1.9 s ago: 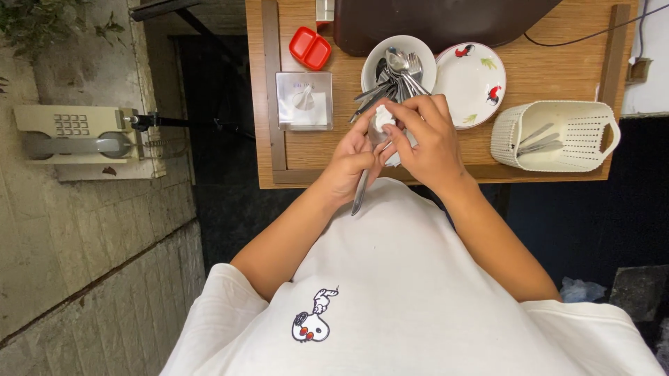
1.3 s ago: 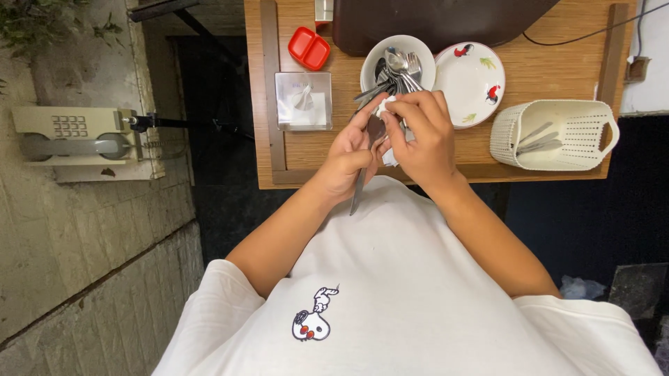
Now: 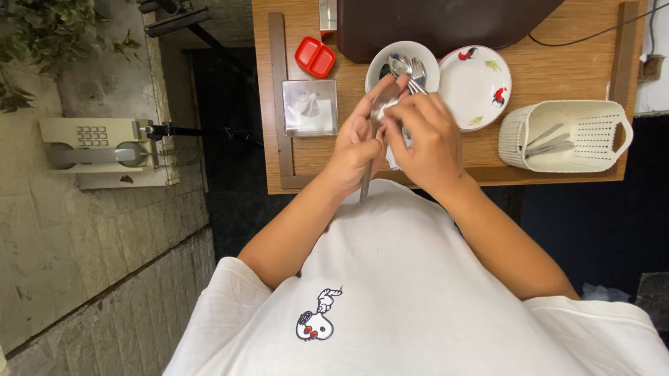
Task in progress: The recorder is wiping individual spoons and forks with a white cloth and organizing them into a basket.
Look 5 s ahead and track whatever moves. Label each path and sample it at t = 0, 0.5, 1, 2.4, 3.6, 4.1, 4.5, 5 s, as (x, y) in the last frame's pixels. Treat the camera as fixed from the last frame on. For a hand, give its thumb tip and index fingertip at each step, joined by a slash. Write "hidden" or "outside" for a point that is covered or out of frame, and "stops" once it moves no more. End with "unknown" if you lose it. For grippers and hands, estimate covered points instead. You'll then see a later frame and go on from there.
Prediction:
metal spoon: (374, 141) (371, 142) (382, 142) (378, 141) (364, 111) (354, 111) (364, 123) (391, 156)
small white wiping cloth: (388, 111) (382, 116) (400, 114) (384, 109) (354, 154) (357, 143) (400, 123) (389, 102)
left hand: (383, 144)/(391, 75) (383, 129)/(389, 80) (392, 134)/(395, 105) (354, 131)/(396, 89) (326, 89)/(372, 58) (347, 79)/(356, 52) (349, 92)/(357, 61) (370, 99)/(405, 96)
right hand: (388, 121)/(391, 113) (388, 125)/(389, 118) (403, 120)/(403, 108) (388, 113)/(391, 105) (357, 163)/(358, 155) (359, 153)/(359, 145) (404, 129)/(403, 119) (392, 110)/(393, 102)

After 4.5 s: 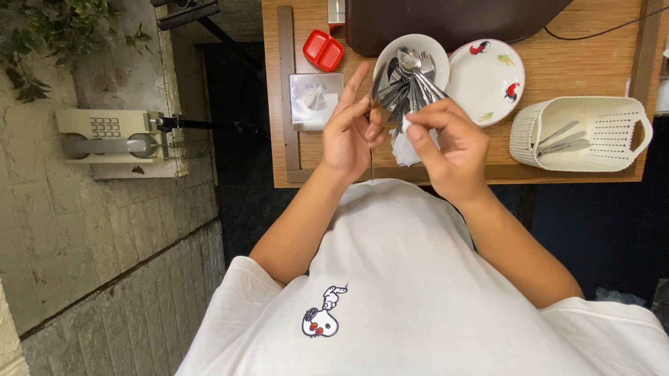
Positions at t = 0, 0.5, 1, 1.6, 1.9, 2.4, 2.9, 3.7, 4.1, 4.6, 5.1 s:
metal spoon: (372, 125) (400, 158) (381, 140) (367, 112) (371, 106) (462, 103) (525, 131) (538, 125) hidden hidden hidden
small white wiping cloth: (407, 124) (397, 103) (379, 136) (374, 156) (385, 165) (483, 135) (509, 122) (540, 105) (442, 67) (418, 61) (425, 69)
left hand: (357, 94)/(365, 64) (378, 101)/(413, 98) (359, 84)/(401, 73) (340, 68)/(375, 54) (341, 59)/(372, 41) (433, 74)/(438, 59) (497, 129)/(498, 124) (530, 131)/(523, 121) (389, 75)/(384, 75) (382, 58)/(375, 54) (384, 45)/(376, 47)
right hand: (411, 130)/(410, 120) (400, 111)/(400, 103) (383, 150)/(382, 137) (376, 170)/(374, 159) (386, 177)/(383, 166) (482, 145)/(484, 137) (549, 137)/(538, 131) (537, 112)/(538, 107) (427, 82)/(429, 79) (403, 80)/(408, 77) (405, 75)/(408, 73)

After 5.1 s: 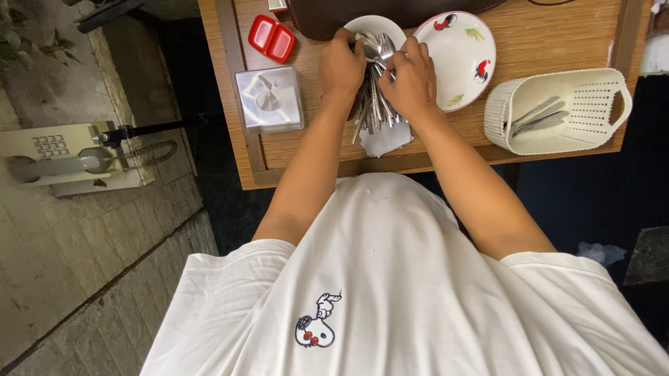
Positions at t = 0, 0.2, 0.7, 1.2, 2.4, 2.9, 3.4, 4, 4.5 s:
metal spoon: (372, 71) (371, 70) (376, 117) (397, 159) (552, 243) (577, 291) (602, 314) (640, 316) (639, 315)
small white wiping cloth: (412, 68) (416, 74) (429, 94) (427, 114) (595, 220) (619, 276) (633, 310) outside outside
left hand: (361, 38)/(352, 40) (359, 37)/(354, 40) (366, 59)/(378, 55) (400, 100)/(432, 90) (537, 194)/(560, 185) (574, 244)/(592, 228) (597, 271)/(614, 252) (630, 275)/(647, 256) (631, 277)/(647, 257)
right hand: (389, 71)/(392, 69) (391, 72)/(396, 68) (421, 101)/(428, 81) (425, 124)/(436, 117) (597, 224)/(594, 214) (622, 281)/(622, 273) (634, 315)/(636, 310) outside outside

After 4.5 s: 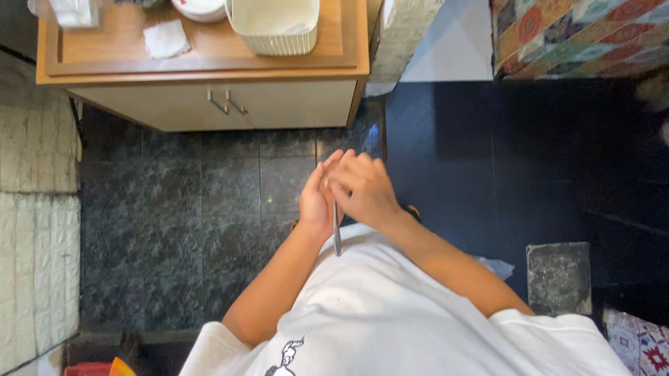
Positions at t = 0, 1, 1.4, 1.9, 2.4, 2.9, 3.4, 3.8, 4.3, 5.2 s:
metal spoon: (336, 213) (331, 217) (340, 217) (335, 219) (342, 219) (344, 227) (340, 227) (336, 222) (314, 214) (250, 143)
small white wiping cloth: (325, 178) (321, 184) (329, 176) (327, 193) (336, 187) (341, 182) (343, 192) (346, 186) (315, 177) (239, 125)
left hand: (318, 167)/(340, 153) (311, 174)/(331, 158) (318, 174)/(340, 160) (314, 173)/(336, 158) (328, 173)/(340, 159) (336, 177)/(361, 170) (342, 206)/(350, 167) (346, 208)/(348, 170) (317, 196)/(326, 168) (251, 143)/(251, 95)
right hand: (332, 188)/(336, 189) (326, 186)/(324, 181) (334, 180)/(332, 175) (333, 201)/(330, 195) (343, 192)/(340, 185) (345, 185)/(345, 178) (349, 192)/(348, 185) (353, 191)/(352, 184) (320, 179)/(319, 169) (244, 128)/(242, 119)

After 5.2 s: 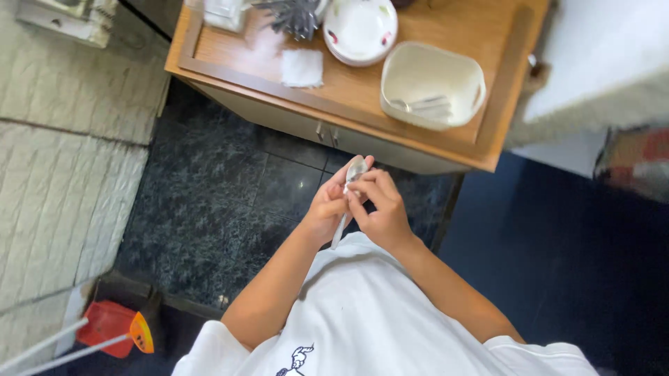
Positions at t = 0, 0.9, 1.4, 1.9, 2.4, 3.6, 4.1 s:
metal spoon: (346, 203) (330, 92) (342, 59) (353, 60) (343, 52) (349, 63) (327, 45)
small white wiping cloth: (347, 190) (338, 112) (333, 64) (345, 40) hidden hidden (347, 121)
left hand: (349, 206)/(360, 157) (336, 90)/(352, 33) (324, 23)/(351, 3) (333, 30)/(355, 6) (326, 29)/(324, 1) (338, 32)/(340, 6) (303, 12)/outside
right hand: (350, 194)/(352, 187) (340, 48)/(341, 43) (336, 70)/(336, 59) (350, 47)/(350, 34) (343, 69)/(344, 57) (352, 75)/(349, 64) (351, 130)/(346, 117)

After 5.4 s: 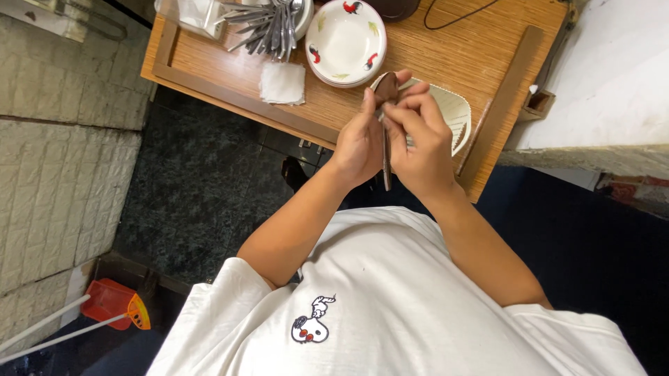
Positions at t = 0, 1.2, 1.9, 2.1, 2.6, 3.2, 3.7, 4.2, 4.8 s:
metal spoon: (386, 131) (397, 138) hidden hidden hidden hidden hidden hidden hidden
metal spoon: hidden hidden hidden (296, 31) (296, 31) (289, 40) (281, 66) (290, 69) (296, 66)
small white wiping cloth: (384, 109) hidden (410, 118) (367, 96) (345, 100) (318, 105) (317, 59) (320, 57) (311, 66)
left hand: (362, 85)/(405, 69) (387, 124)/(384, 113) (375, 125)/(374, 112) (309, 80)/(306, 76) (305, 63)/(304, 59) (308, 39)/(319, 1) (302, 89)/(334, 50) (305, 100)/(341, 54) (309, 99)/(346, 53)
right hand: (388, 118)/(387, 107) (402, 137)/(402, 135) (394, 115)/(396, 116) (351, 92)/(357, 94) (329, 81)/(339, 90) (302, 93)/(303, 100) (313, 66)/(315, 46) (320, 69)/(322, 53) (314, 74)/(317, 64)

